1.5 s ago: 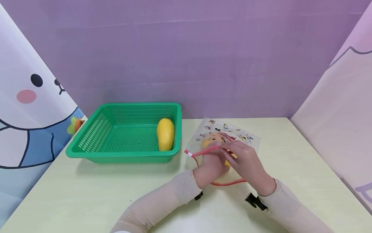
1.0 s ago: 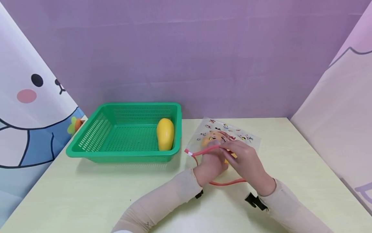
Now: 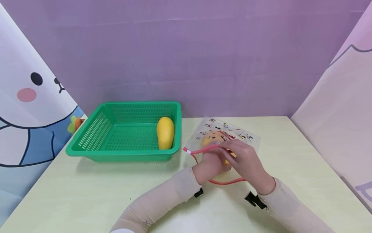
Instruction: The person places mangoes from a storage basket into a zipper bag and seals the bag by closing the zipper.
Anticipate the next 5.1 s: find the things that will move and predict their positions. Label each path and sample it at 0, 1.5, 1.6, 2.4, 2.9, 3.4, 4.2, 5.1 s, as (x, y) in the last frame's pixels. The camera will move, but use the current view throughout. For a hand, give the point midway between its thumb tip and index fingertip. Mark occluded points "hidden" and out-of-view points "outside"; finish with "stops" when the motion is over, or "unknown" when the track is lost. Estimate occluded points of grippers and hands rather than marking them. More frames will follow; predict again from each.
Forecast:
left hand: (227, 159) (225, 161) (224, 162) (220, 168) (219, 172) (219, 171) (218, 171) (216, 165)

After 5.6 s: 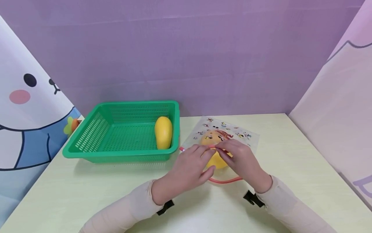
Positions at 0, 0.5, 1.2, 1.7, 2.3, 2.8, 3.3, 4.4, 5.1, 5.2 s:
left hand: (214, 159) (211, 153) (201, 142) (196, 136) (191, 130) (184, 125) (177, 120) (167, 120) (166, 125) (165, 127)

